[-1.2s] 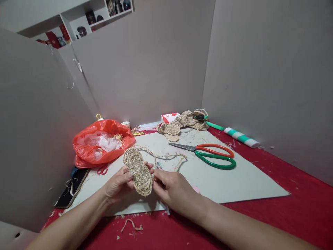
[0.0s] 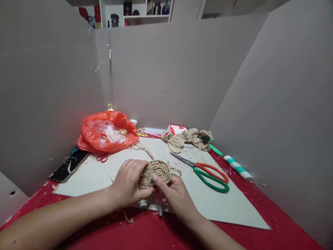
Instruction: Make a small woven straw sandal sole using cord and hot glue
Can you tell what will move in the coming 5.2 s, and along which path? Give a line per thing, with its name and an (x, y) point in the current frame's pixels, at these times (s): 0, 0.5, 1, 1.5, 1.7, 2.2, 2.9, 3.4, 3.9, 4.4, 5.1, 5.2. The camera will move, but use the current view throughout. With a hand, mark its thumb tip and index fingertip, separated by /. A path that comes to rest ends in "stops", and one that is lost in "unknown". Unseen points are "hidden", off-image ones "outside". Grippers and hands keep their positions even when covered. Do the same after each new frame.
woven straw sole with trailing cord: (152, 175) (150, 177) (148, 175) (150, 181) (151, 180) (151, 178) (152, 177) (149, 177) (146, 173) (129, 159) (131, 161) (131, 161)
left hand: (151, 187)/(150, 167) (146, 187)/(149, 170) (148, 187)/(146, 166) (142, 168)/(147, 171) (144, 175)/(148, 175) (153, 190)/(147, 176) (155, 188)/(148, 177) (149, 190)/(147, 172) (146, 186)/(147, 174) (123, 154)/(137, 159) (126, 157)/(135, 157) (126, 157)/(135, 157)
right hand: (152, 175)/(158, 189) (159, 170)/(158, 176) (151, 175)/(155, 183) (154, 172)/(156, 184) (155, 172)/(156, 183) (155, 171)/(157, 183) (153, 172)/(161, 186) (177, 170)/(165, 162) (173, 166)/(164, 157) (160, 172)/(153, 169) (153, 176)/(148, 176) (151, 178)/(147, 175)

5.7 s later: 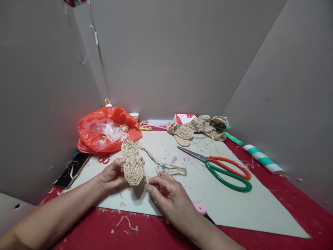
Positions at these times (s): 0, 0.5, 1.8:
woven straw sole with trailing cord: (132, 163) (135, 164) (133, 171)
right hand: (148, 186)/(144, 190) (152, 184)/(151, 193) (154, 188)/(148, 183)

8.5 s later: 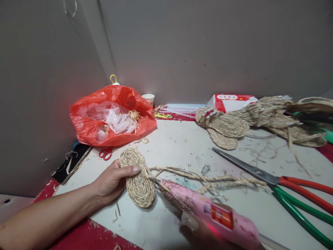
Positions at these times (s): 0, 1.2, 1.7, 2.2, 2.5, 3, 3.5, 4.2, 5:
woven straw sole with trailing cord: (137, 178) (134, 172) (128, 167) (124, 182) (125, 182) (128, 188) (129, 194) (131, 198) (131, 194)
pink hot glue gun: hidden (210, 216) (145, 239) stops
left hand: (142, 170)/(147, 162) (137, 162)/(141, 160) (131, 158)/(133, 155) (131, 178)/(134, 169) (131, 177)/(134, 170) (134, 183)/(138, 179) (139, 188)/(149, 184) (140, 191)/(147, 188) (140, 185)/(147, 181)

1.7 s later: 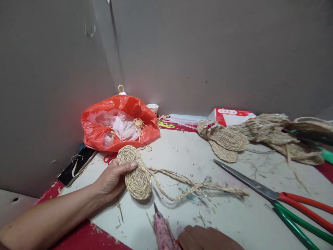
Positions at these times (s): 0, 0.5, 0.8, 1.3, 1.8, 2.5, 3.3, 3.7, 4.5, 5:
woven straw sole with trailing cord: (135, 173) (133, 186) (134, 186) (136, 192) (138, 198) (139, 202) (138, 198) (139, 196) (140, 202) (141, 199)
left hand: (138, 164)/(139, 161) (139, 182)/(142, 175) (139, 182)/(142, 175) (142, 187)/(145, 184) (147, 192)/(156, 189) (148, 196)/(154, 193) (147, 190)/(153, 187) (147, 189)/(155, 183) (151, 197)/(158, 192) (152, 194)/(158, 191)

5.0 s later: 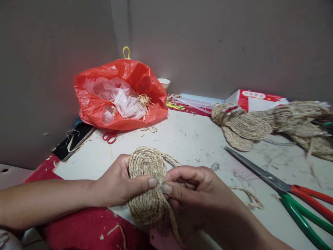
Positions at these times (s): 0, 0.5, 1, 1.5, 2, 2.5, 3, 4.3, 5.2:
woven straw sole with trailing cord: (147, 185) (137, 162) (140, 162) (146, 158) (134, 155) (135, 158) (138, 161) (135, 164) (144, 178)
left hand: (160, 180)/(167, 177) (147, 153)/(147, 149) (146, 151)/(151, 152) (158, 176)/(169, 165) (152, 166)/(156, 155) (152, 167)/(154, 157) (154, 170)/(159, 158) (150, 177)/(156, 147) (166, 201)/(167, 190)
right hand: (160, 188)/(165, 190) (182, 161)/(179, 181) (149, 187)/(155, 186) (159, 189)/(165, 187) (171, 183)/(171, 166) (177, 180)/(173, 180) (175, 190)/(166, 192) (180, 199)/(170, 190) (163, 192)/(167, 189)

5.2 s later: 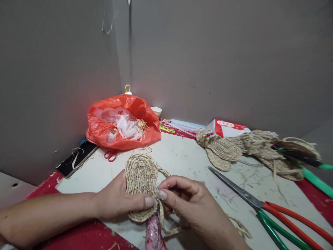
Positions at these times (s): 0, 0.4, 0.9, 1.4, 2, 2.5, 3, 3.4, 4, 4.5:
woven straw sole with trailing cord: (142, 187) (141, 187) (141, 185) (140, 187) (204, 229) (243, 240) (234, 233) (193, 194) (166, 167) (162, 170)
left hand: (157, 202)/(158, 196) (150, 182)/(160, 187) (147, 175)/(158, 183) (143, 176)/(160, 192) (201, 216)/(221, 238) (262, 236)/(245, 246) (257, 238)/(240, 243) (215, 187)/(218, 203) (184, 154)/(193, 169) (175, 154)/(187, 169)
right hand: (155, 196)/(159, 197) (154, 191)/(157, 196) (152, 189)/(157, 197) (171, 171)/(164, 180) (242, 169)/(184, 162) (319, 166)/(211, 157) (294, 165)/(203, 169) (278, 144)/(212, 140) (195, 200)/(199, 200) (197, 210)/(187, 203)

